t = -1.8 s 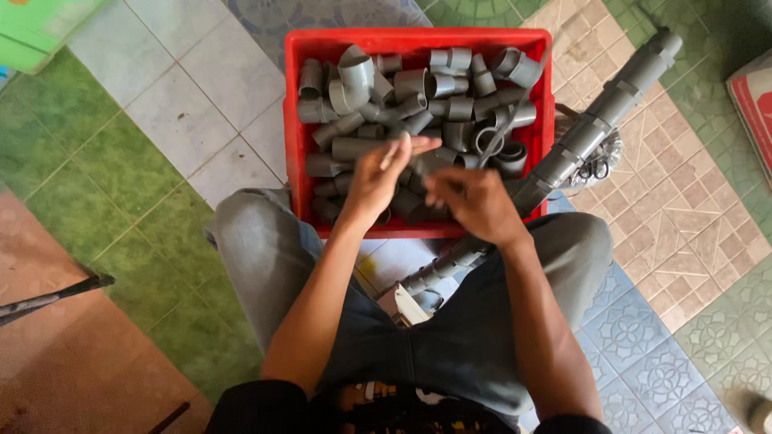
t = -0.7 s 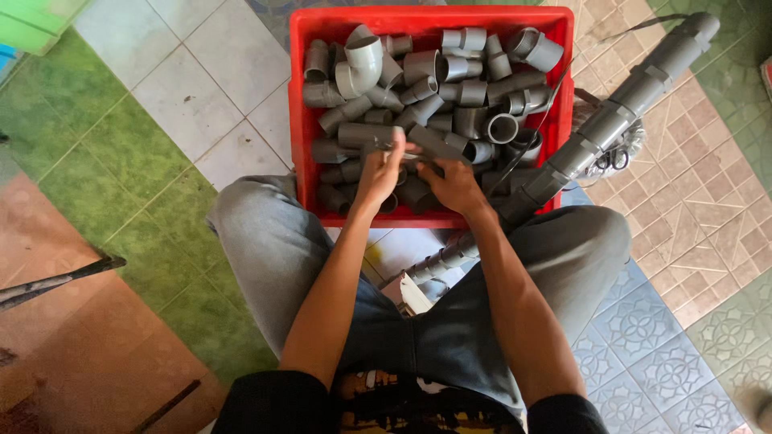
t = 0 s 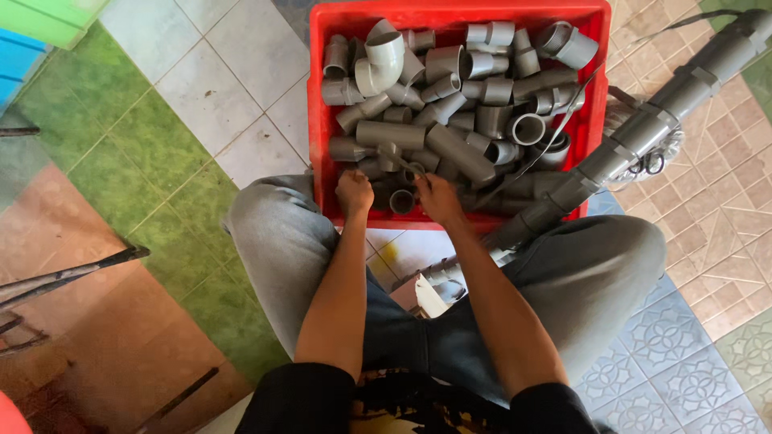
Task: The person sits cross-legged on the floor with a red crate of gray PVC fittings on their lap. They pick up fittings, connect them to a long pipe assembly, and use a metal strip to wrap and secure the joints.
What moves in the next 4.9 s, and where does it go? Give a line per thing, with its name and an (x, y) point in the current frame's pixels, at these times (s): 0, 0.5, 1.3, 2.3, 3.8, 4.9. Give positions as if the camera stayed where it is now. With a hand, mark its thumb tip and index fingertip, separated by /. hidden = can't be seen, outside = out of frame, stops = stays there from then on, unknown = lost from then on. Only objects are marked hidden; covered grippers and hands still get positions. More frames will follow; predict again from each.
thin gray strip: (408, 166) (392, 116) (381, 99) (447, 139) (461, 149) (419, 157)
gray threaded PVC adapter: (340, 92) (340, 92) hidden (408, 127) (418, 121) (458, 156)
left hand: (356, 173)/(363, 176) (384, 134)/(391, 148) (346, 95)/(348, 83) (415, 113)/(396, 120) (406, 114)/(412, 115) (471, 163)/(451, 143)
right hand: (414, 176)/(414, 193) (405, 135)/(403, 155) (369, 110)/(353, 123) (461, 167)/(463, 150) (498, 173)/(477, 181) (436, 180)/(471, 126)

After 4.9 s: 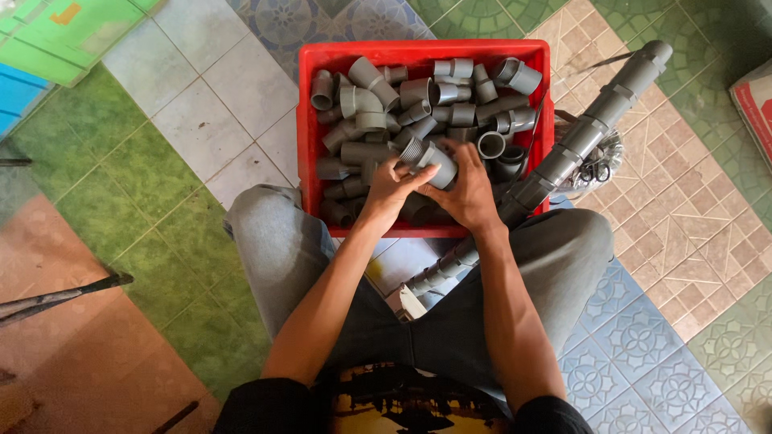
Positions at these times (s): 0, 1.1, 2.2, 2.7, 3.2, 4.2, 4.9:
thin gray strip: (396, 166) (379, 126) (414, 152) (433, 104) (465, 83) (555, 76) (634, 52)
gray threaded PVC adapter: (429, 162) (433, 171) (463, 160) (489, 155) (509, 144) (584, 116) (676, 67)
left hand: (441, 168)/(424, 155) (420, 135)/(424, 147) (400, 141)/(429, 156) (408, 73)/(437, 71) (471, 81)/(492, 74) (573, 82)/(599, 28) (767, 117)/outside
right hand: (412, 185)/(439, 137) (422, 195)/(447, 175) (449, 185)/(478, 156) (476, 186)/(507, 146) (491, 172)/(532, 134) (555, 157)/(612, 105) (631, 104)/(684, 50)

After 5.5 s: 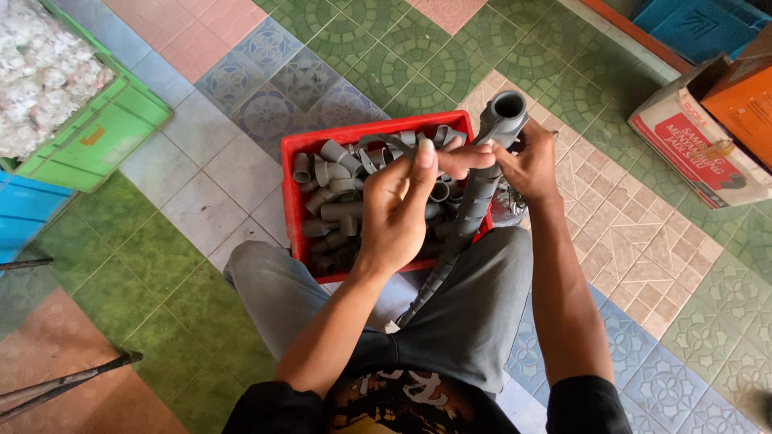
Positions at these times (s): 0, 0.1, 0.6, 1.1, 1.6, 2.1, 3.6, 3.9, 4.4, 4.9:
long stack of gray PVC fittings: (475, 203) (477, 203) (478, 204) (466, 216) (474, 188) stops
thin gray strip: (386, 140) (387, 130) (395, 130) (385, 150) (401, 168) (399, 186) (391, 235) (388, 221) (374, 223) (371, 223)
gray threaded PVC adapter: (504, 117) (510, 112) (510, 110) (488, 87) stops
left hand: (444, 146)/(484, 167) (458, 141)/(494, 153) (435, 136)/(473, 155) (425, 159)/(458, 173) (353, 153)/(395, 151) (364, 167)/(397, 163) (389, 216)/(408, 226) (363, 203)/(385, 210) (386, 216)/(391, 224) (372, 212)/(381, 218)
right hand: (488, 139)/(498, 128) (492, 134)/(499, 129) (490, 138)/(504, 129) (437, 140)/(452, 125) (430, 174)/(439, 162) (427, 196)/(431, 186) (391, 244)/(392, 243) (397, 235)/(400, 245) (382, 235)/(385, 246) (389, 238)/(387, 249)

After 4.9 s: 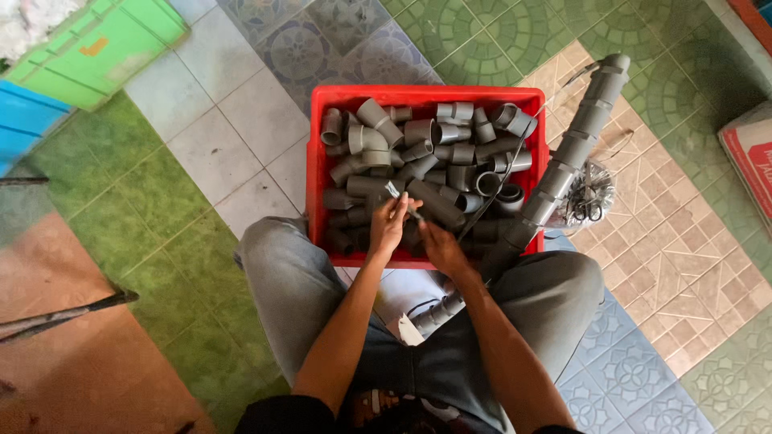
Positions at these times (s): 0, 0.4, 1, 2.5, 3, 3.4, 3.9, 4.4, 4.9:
thin gray strip: (405, 205) (401, 177) (440, 139) (440, 133) (419, 174) (397, 225) (420, 208) (434, 214) (391, 194)
gray threaded PVC adapter: (516, 121) (516, 121) (516, 121) (443, 159) (410, 193) (383, 190) (385, 189) (407, 196) (426, 221)
left hand: (409, 194)/(417, 201) (405, 166)/(408, 174) (453, 143)/(448, 149) (457, 149)/(434, 154) (416, 176)/(410, 182) (378, 174)/(388, 179) (379, 177)/(384, 176) (413, 188)/(407, 182) (394, 185)/(413, 178)
right hand: (423, 226)/(417, 236) (402, 202)/(408, 223) (455, 163)/(462, 167) (442, 175)/(449, 166) (405, 219)/(424, 188) (425, 237)/(429, 237) (449, 220)/(450, 225) (428, 236)/(442, 202) (416, 234)/(438, 210)

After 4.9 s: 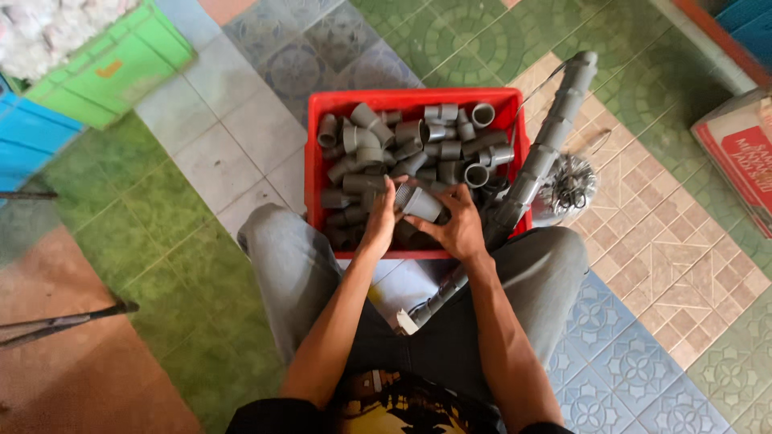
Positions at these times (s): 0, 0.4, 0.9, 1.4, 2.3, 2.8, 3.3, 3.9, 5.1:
long stack of gray PVC fittings: (526, 187) (526, 187) (526, 187) (526, 187) (526, 187) (526, 187) (526, 187) (550, 162) (549, 173)
thin gray strip: (386, 184) (359, 165) (405, 161) (399, 141) (296, 171) (389, 207) (410, 152) (456, 130) (477, 116)
gray threaded PVC adapter: (419, 203) (438, 198) (440, 192) (438, 190) (487, 138) (547, 122) (594, 89) (634, 36) hidden
left hand: (388, 171)/(406, 171) (297, 125)/(327, 119) (403, 181)/(427, 199) (398, 138)/(426, 150) (384, 124)/(415, 121) (462, 227)/(525, 227) (568, 122)/(577, 36) (642, 120)/(670, 141) (576, 114)/(622, 162)
right hand: (411, 222)/(430, 199) (431, 215)/(450, 195) (427, 203)/(454, 183) (429, 211)/(449, 180) (474, 171)/(509, 125) (533, 165)/(557, 102) (561, 139)/(618, 69) (623, 80)/(629, 61) (567, 80)/(685, 4)

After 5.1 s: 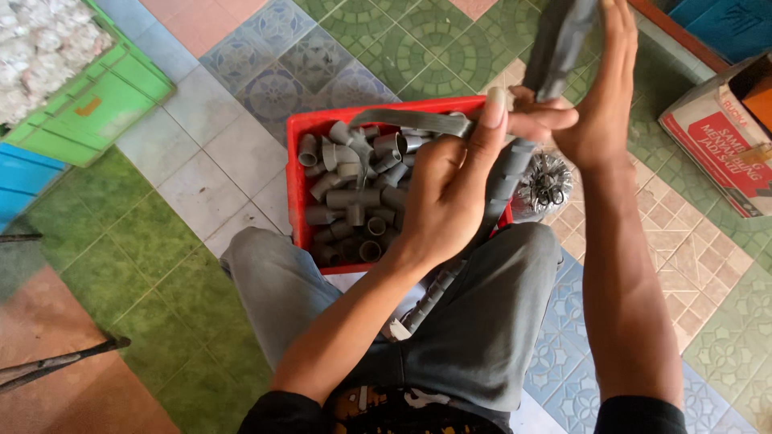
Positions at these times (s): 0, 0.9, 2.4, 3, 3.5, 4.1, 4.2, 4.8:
long stack of gray PVC fittings: (509, 169) (500, 189) stops
thin gray strip: (416, 119) (380, 161) (386, 259) (405, 267) (409, 284) (403, 278) (409, 282) (419, 288)
left hand: (499, 110)/(552, 150) (408, 144)/(440, 137) (401, 251)/(412, 262) (435, 299)/(426, 286) (422, 284)/(432, 298) (413, 280)/(422, 295) (422, 287)/(426, 303) (425, 291)/(433, 308)
right hand: (517, 81)/(609, 4) (415, 179)/(422, 165) (401, 279)/(408, 279) (427, 303)/(426, 293) (423, 291)/(438, 292) (440, 286)/(439, 289) (441, 288)/(441, 294) (440, 294)/(443, 298)

